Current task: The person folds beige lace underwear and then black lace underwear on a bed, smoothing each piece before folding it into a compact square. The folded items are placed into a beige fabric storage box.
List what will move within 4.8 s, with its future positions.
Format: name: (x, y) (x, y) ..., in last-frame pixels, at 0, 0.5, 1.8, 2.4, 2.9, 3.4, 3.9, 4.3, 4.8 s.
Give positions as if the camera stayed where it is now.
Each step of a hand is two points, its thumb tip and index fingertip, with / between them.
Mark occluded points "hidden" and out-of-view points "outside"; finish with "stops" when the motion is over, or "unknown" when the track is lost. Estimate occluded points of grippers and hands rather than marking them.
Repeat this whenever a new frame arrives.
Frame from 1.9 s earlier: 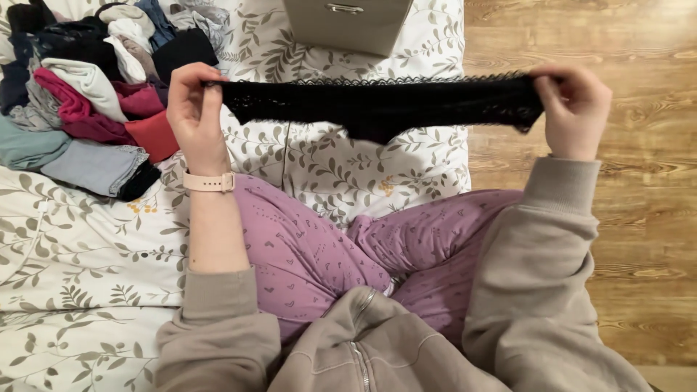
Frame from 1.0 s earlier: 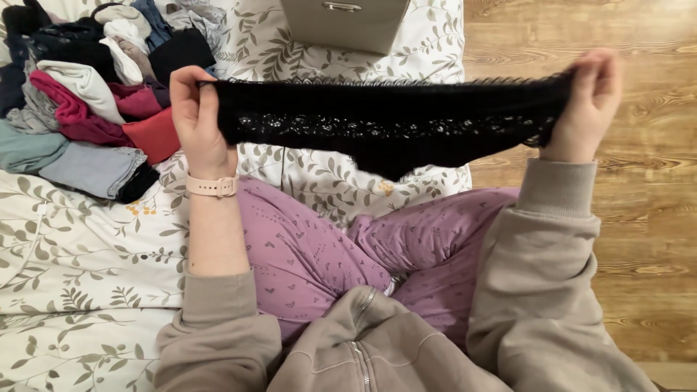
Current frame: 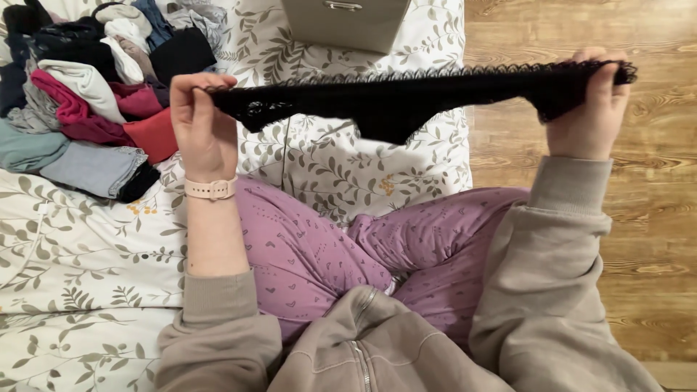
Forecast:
black lace underwear: (392, 103) (369, 146) (316, 198) (293, 183) (349, 153) (369, 161) (359, 132) (360, 127) (363, 119)
left hand: (201, 89)/(206, 90) (326, 143)/(330, 146) (323, 174)/(333, 153) (158, 123)/(154, 98) (215, 169)/(209, 156) (186, 172)/(159, 136) (252, 95)/(252, 92) (258, 87)/(257, 76) (257, 74)/(253, 73)
right hand: (610, 67)/(597, 67) (422, 134)/(425, 85) (327, 211)/(319, 175) (385, 173)/(395, 164) (500, 123)/(506, 122) (603, 136)/(627, 136) (470, 98)/(476, 95) (455, 90)/(461, 78) (479, 79)/(482, 77)

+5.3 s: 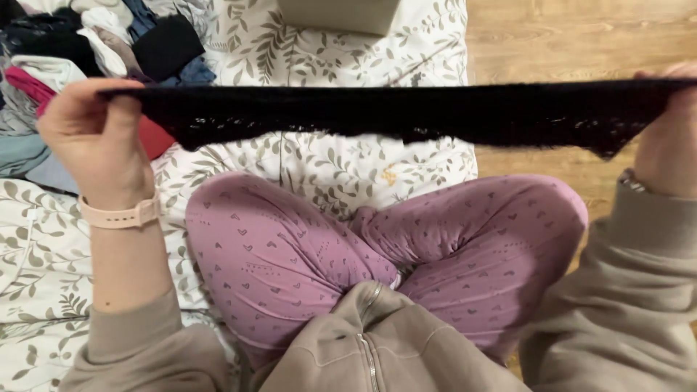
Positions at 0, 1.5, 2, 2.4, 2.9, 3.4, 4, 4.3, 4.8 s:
black lace underwear: (392, 111) (360, 105) (363, 104) (364, 105) (361, 106) (358, 108) (365, 110) (368, 107) (361, 111)
left hand: (132, 89)/(129, 86) (349, 103)/(345, 63) (308, 86)/(302, 49) (292, 89)/(276, 47) (282, 88)/(266, 50) (313, 88)/(300, 44) (357, 129)/(356, 83) (329, 69)/(322, 54) (261, 63)/(251, 65)
right hand: (693, 83)/(670, 81) (363, 97)/(367, 58) (429, 65)/(465, 38) (347, 179)/(343, 173) (352, 182)/(348, 181) (363, 114)/(360, 106) (381, 92)/(396, 56) (433, 57)/(453, 39) (462, 57)/(468, 59)

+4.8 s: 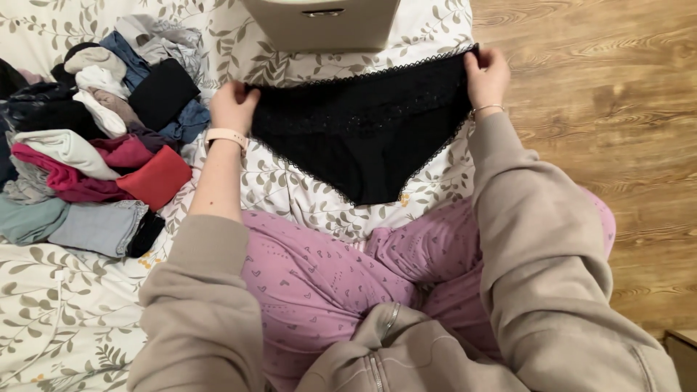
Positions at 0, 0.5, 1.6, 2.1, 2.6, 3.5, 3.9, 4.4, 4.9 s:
black lace underwear: (365, 125) (371, 127) (372, 117) (373, 115) (371, 125) (365, 129) (380, 133) (377, 127) (374, 128)
left hand: (257, 90)/(247, 92) (309, 106)/(300, 95) (407, 202)/(404, 191) (414, 159)/(400, 168) (337, 124)/(317, 82) (265, 86)/(248, 88) (328, 76)/(322, 73) (333, 85)/(317, 86) (335, 83)/(326, 86)
right hand: (468, 54)/(475, 56) (443, 82)/(439, 73) (421, 156)/(427, 159) (392, 134)/(392, 128) (412, 89)/(437, 46) (445, 89)/(453, 62) (409, 88)/(400, 84) (379, 92)/(392, 94) (367, 97)/(369, 79)

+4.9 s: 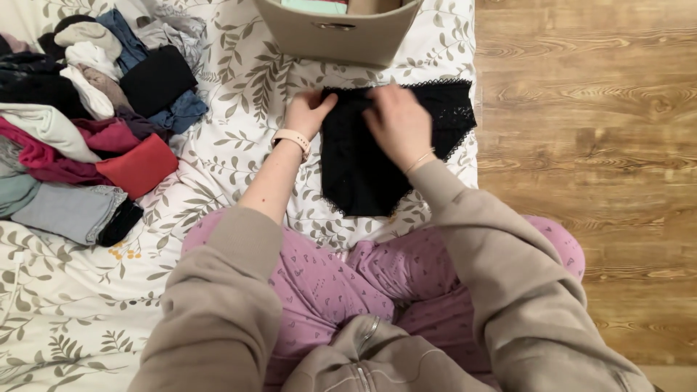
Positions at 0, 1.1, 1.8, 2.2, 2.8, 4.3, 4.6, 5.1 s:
black lace underwear: (370, 144) (378, 144) (379, 142) (376, 140) (378, 139) (384, 136) stops
left hand: (336, 94)/(327, 95) (351, 174)/(310, 195) (373, 149)/(354, 102) (341, 130)/(317, 94) (336, 89)/(324, 86) outside outside (355, 151)/(346, 145)
right hand: (368, 114)/(371, 97) (346, 130)/(350, 95) (348, 141)/(358, 100) (363, 132)/(387, 84) (345, 139)/(354, 95) (448, 99)/(479, 73) (489, 87)/(486, 81) (340, 183)/(338, 172)

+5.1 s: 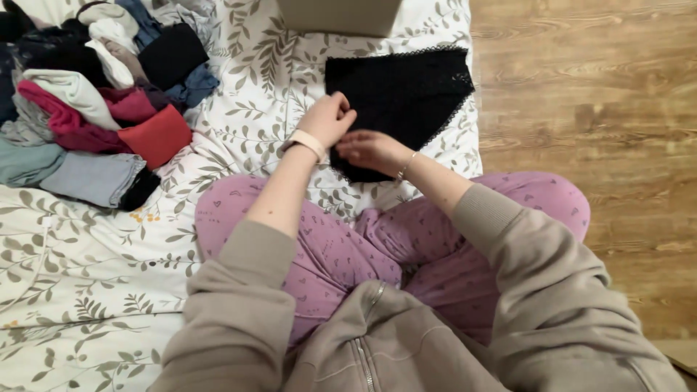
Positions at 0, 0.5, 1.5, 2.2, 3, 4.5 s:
black lace underwear: (383, 105) (383, 116) (365, 128) stops
left hand: (357, 113)/(348, 110) (363, 113)/(354, 116) (348, 88)/(340, 84) (338, 76)/(326, 68) (328, 68)/(324, 63) (336, 75)/(317, 56)
right hand: (344, 145)/(341, 138) (451, 52)/(459, 46) (365, 102)/(358, 92) (387, 88)/(387, 62) (389, 58)/(392, 60) (370, 98)/(380, 53)

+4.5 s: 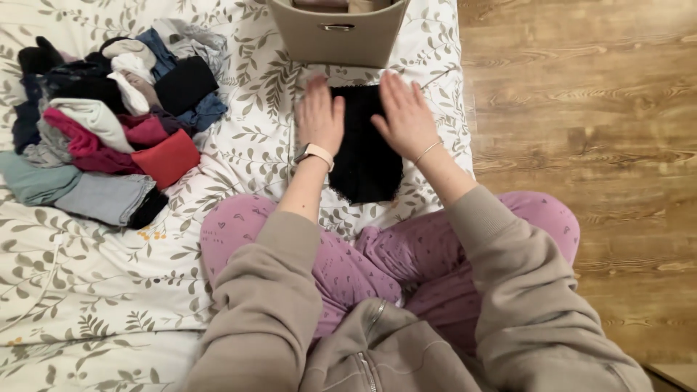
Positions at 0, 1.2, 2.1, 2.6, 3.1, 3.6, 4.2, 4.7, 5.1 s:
left hand: (340, 97)/(322, 80) (374, 104)/(394, 113) (358, 84)/(381, 98) (324, 119)/(329, 115) (332, 96)/(321, 98) (328, 92)/(317, 94) (333, 91)/(324, 88) (332, 91)/(323, 88) (337, 103)/(335, 85)
right hand: (371, 117)/(381, 77) (374, 185)/(376, 204) (339, 202)/(332, 211) (411, 103)/(401, 101) (383, 98)/(390, 89) (382, 90)/(388, 94) (379, 87)/(391, 76) (382, 86)/(390, 78) (394, 103)/(390, 91)

